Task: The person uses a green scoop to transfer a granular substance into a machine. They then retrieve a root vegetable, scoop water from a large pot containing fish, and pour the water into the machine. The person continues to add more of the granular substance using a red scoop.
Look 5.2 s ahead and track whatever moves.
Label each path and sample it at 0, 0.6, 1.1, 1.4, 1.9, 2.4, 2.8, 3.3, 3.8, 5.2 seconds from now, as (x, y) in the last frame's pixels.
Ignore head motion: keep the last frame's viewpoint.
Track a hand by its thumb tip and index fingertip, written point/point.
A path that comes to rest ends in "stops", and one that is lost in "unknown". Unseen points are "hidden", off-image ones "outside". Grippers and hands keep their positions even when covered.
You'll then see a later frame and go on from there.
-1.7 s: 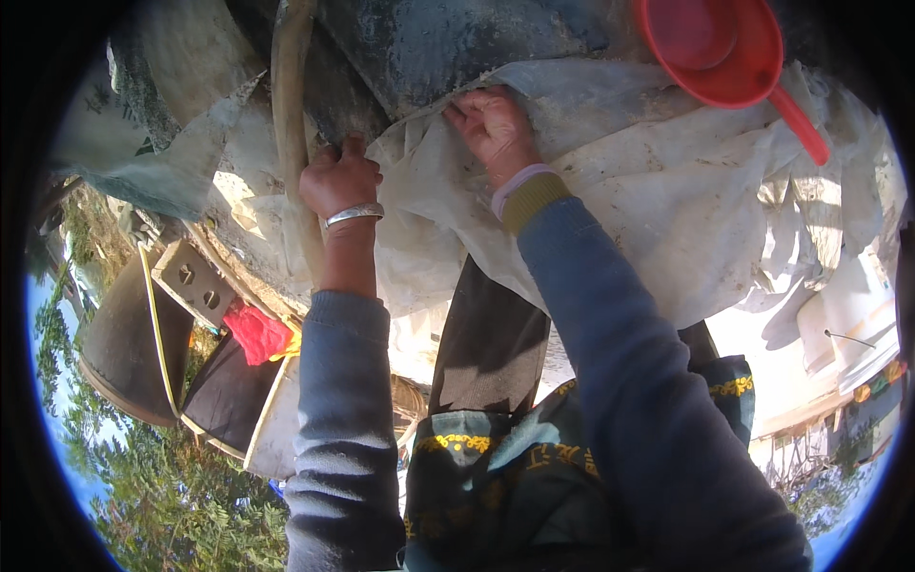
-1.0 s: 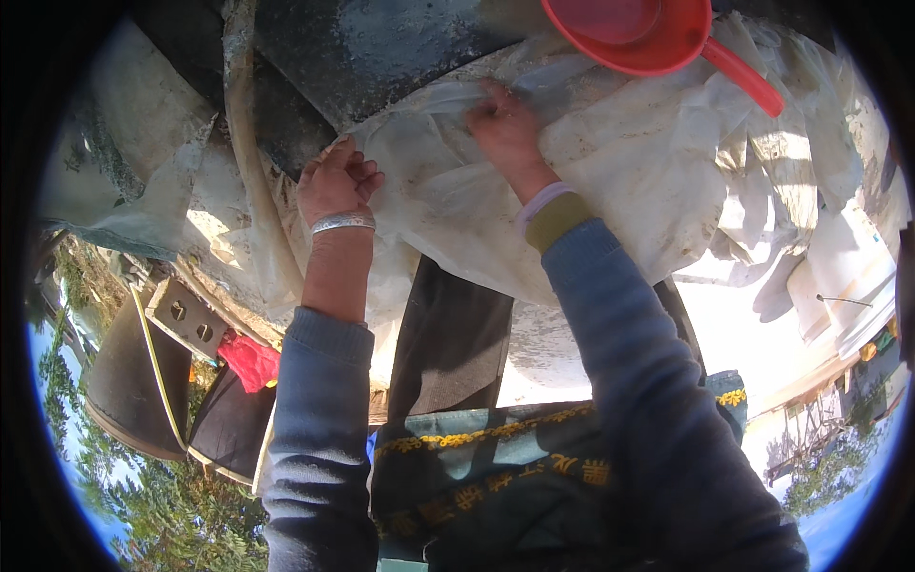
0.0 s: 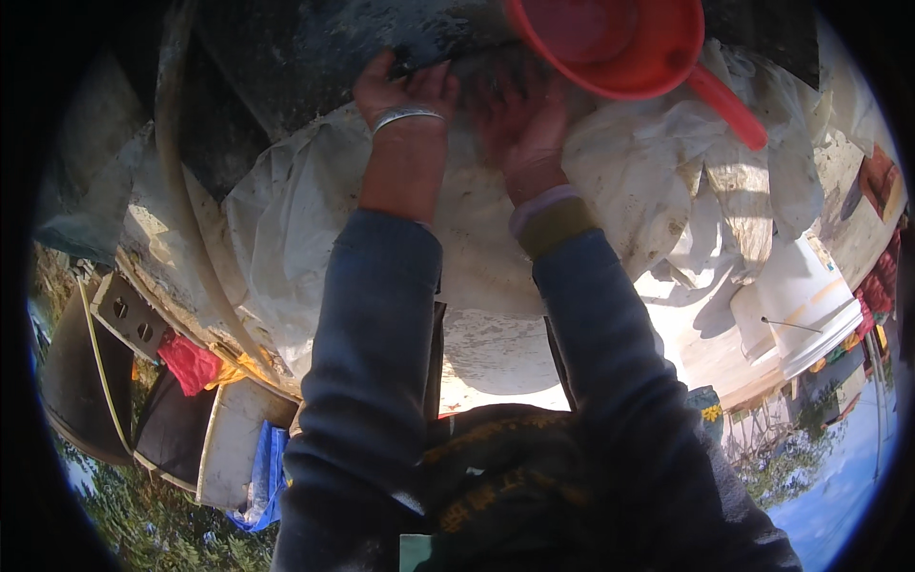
red plastic scoop: (612, 39) (612, 39) outside outside (561, 269) (814, 492) hidden hidden outside (175, 506)
white plastic sheet: (529, 207) (504, 190) (414, 106) stops
left hand: (381, 51)/(413, 56) (390, 63)/(403, 72) (415, 409)/(412, 363) (480, 369)/(477, 349) (354, 488)/(352, 468) (384, 536)/(382, 532) (461, 530)/(459, 527) (510, 507)/(510, 498) (506, 491)/(510, 485) (296, 512)/(294, 508)
right hand: (559, 67)/(524, 55) (516, 107)/(511, 82) (682, 89)/(699, 63) (606, 161)/(613, 144) (592, 497)/(619, 464) (741, 565)/(761, 532) (786, 571)/(798, 544) unknown

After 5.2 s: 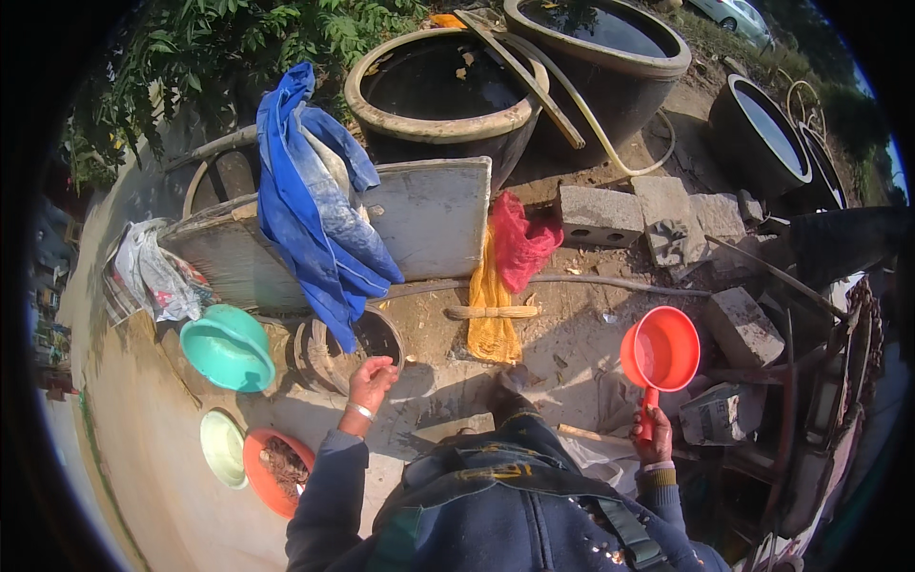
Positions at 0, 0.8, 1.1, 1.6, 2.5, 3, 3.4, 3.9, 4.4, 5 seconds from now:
red plastic scoop: (661, 350) (469, 79) (458, 98) (461, 53) (629, 554) outside outside (716, 517) (705, 540) outside
left hand: (389, 368)/(388, 362) (438, 112)/(435, 117) (441, 119)/(438, 123) (440, 124)/(437, 128) (561, 325)/(562, 318) (584, 359)/(585, 352) (528, 297)/(522, 293) (574, 392)/(567, 389) (576, 392)/(570, 390) (569, 376)/(563, 374)
right hand: (651, 405)/(642, 400) (501, 104)/(506, 103) (475, 117)/(478, 120) (476, 92)/(475, 95) outside/(574, 566) outside outside (707, 517)/(705, 517) (684, 546)/(684, 539) outside

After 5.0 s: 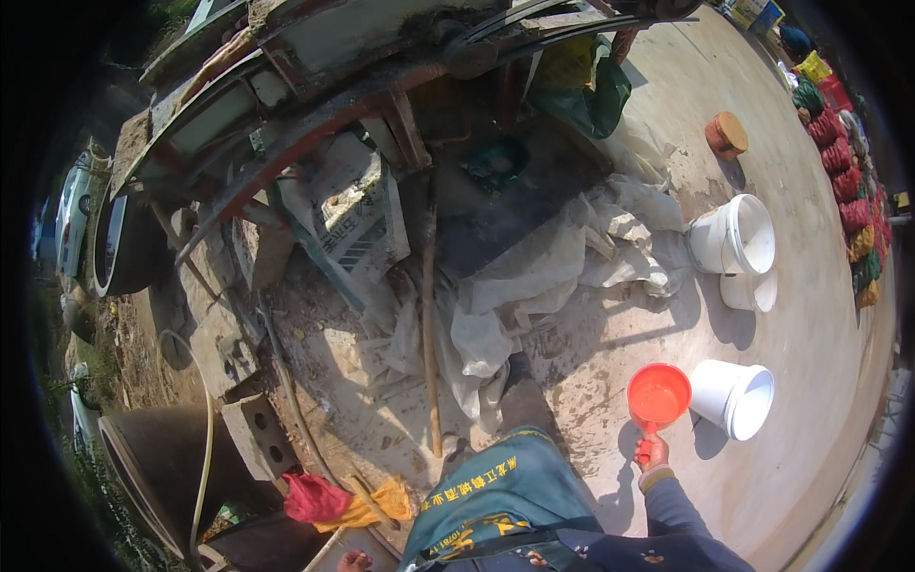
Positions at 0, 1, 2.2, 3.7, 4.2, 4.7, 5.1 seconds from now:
red plastic scoop: (659, 395) (594, 261) (553, 386) (591, 405) (527, 425) (550, 394) (509, 408)
left hand: (360, 544)/(361, 545) (385, 556)/(386, 558) outside (405, 546)/(400, 541) (405, 548)/(403, 545) (512, 470)/(510, 465) (500, 466)/(498, 460)
right hand: (646, 431)/(643, 429) (593, 303)/(591, 306) (547, 437)/(543, 435) (590, 461)/(585, 456) (548, 484)/(545, 479) (578, 449)/(572, 441) (542, 456)/(535, 450)

